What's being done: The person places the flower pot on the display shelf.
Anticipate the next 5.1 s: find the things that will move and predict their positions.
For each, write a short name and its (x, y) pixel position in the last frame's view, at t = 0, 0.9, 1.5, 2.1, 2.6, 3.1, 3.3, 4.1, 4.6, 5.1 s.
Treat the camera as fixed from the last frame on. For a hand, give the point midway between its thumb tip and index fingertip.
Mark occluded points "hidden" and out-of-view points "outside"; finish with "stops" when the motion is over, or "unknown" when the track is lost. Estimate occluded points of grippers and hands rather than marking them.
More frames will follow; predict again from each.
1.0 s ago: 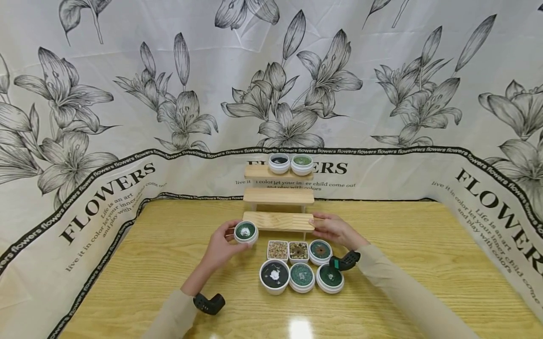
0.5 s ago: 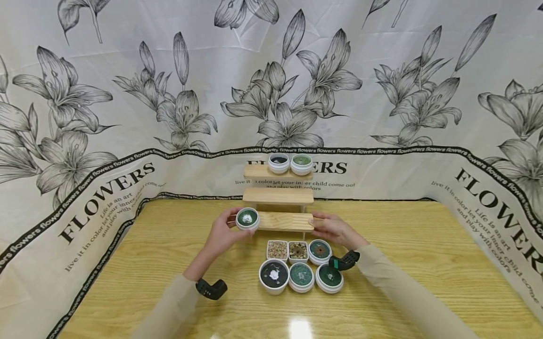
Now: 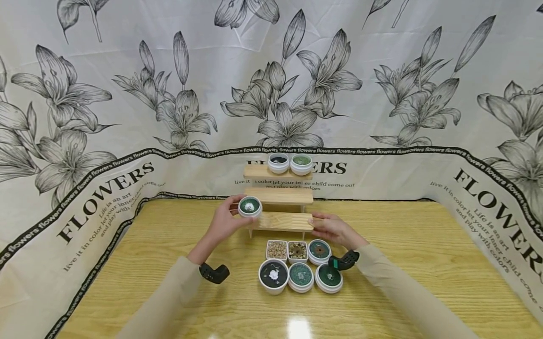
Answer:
small round white pot with green and white top: (249, 208) (250, 193) (250, 179) (251, 172) (253, 167) stops
left hand: (258, 207) (260, 192) (259, 178) (262, 171) (263, 167) (263, 165) (262, 164) (260, 163) (259, 167) (258, 178)

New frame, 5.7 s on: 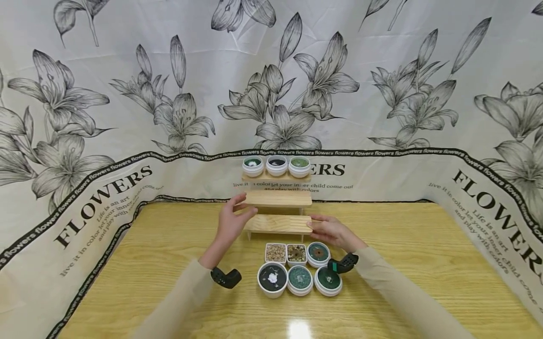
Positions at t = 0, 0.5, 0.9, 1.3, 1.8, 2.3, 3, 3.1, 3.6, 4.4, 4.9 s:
left hand: (260, 201) (264, 217) (269, 228) (271, 242) (273, 256) (277, 265) (279, 276) stops

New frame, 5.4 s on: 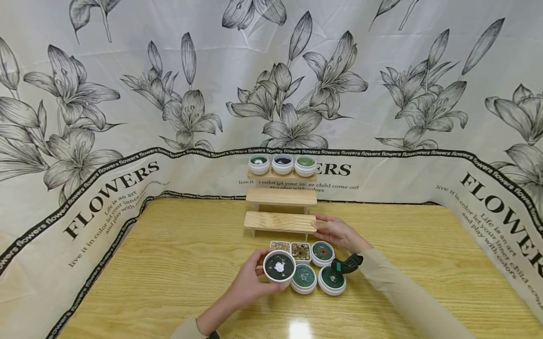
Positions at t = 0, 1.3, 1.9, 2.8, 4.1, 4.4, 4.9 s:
tall round white pot with black top: (279, 268) (294, 241) (301, 225) (305, 202) (303, 190) stops
left hand: (289, 267) (303, 239) (310, 223) (313, 199) (312, 188) stops

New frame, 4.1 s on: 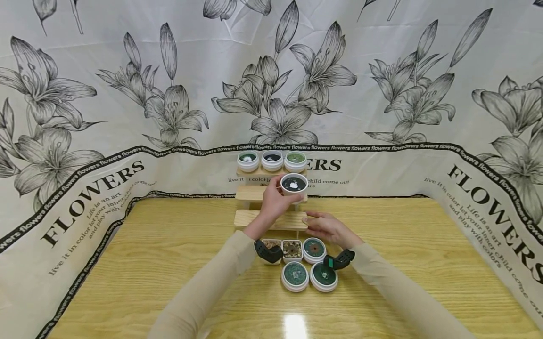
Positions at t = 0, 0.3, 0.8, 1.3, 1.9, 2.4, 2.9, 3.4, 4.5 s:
left hand: (302, 185) (303, 185) (301, 185) (300, 185) (298, 187) (296, 195) (290, 205) (290, 217) (280, 234)

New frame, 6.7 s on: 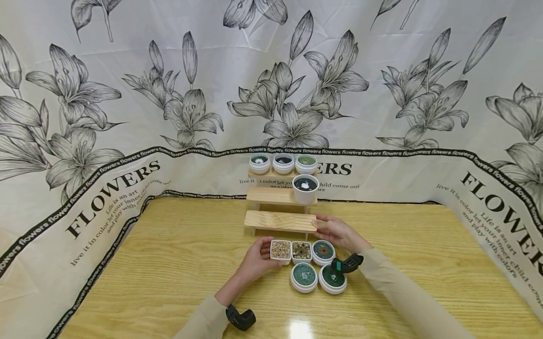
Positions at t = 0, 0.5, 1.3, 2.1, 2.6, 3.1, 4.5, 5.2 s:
square white pot with light beige pebbles: (281, 251) (280, 250) (278, 250) (280, 245) (280, 236) (282, 226) (277, 195) (278, 190)
left hand: (286, 250) (286, 250) (284, 249) (284, 243) (285, 236) (286, 225) (282, 195) (284, 188)

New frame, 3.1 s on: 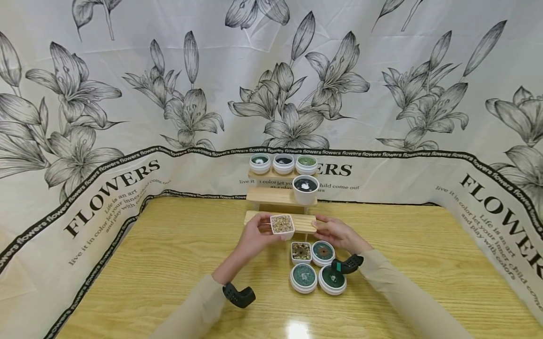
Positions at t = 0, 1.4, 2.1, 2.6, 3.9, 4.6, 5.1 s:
square white pot with light beige pebbles: (283, 226) (277, 196) (278, 190) (280, 189) stops
left hand: (287, 225) (282, 196) (284, 189) (285, 188) (286, 185) (282, 196) (288, 212)

